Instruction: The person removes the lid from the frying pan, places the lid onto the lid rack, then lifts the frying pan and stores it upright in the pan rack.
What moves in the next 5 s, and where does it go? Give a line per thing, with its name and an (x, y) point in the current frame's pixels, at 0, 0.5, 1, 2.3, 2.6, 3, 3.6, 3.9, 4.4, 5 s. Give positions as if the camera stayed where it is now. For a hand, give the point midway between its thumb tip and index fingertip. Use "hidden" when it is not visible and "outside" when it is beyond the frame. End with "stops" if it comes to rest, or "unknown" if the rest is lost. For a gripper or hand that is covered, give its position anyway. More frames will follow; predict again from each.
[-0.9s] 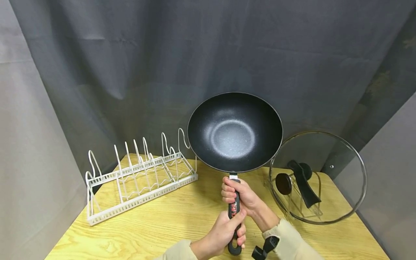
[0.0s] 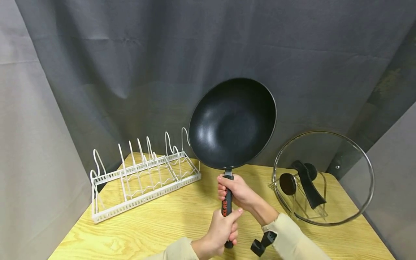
black frying pan: (233, 128) (230, 124) (227, 119) (200, 118) (197, 122) (193, 125) (186, 131) (184, 134) (183, 138) (182, 141)
left hand: (244, 214) (240, 213) (242, 212) (230, 208) (229, 209) (226, 210) (223, 212) (221, 213) (219, 214) (218, 214)
right hand: (224, 179) (222, 178) (221, 175) (207, 178) (205, 179) (202, 181) (197, 184) (195, 184) (194, 187) (195, 189)

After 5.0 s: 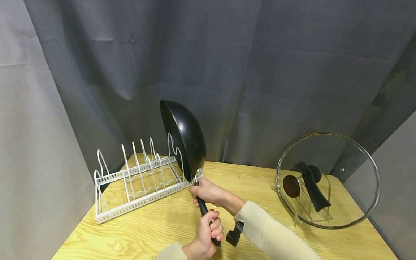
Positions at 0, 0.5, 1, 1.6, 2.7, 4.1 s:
left hand: (221, 216) (220, 216) (219, 216) (218, 211) (223, 207) (225, 207)

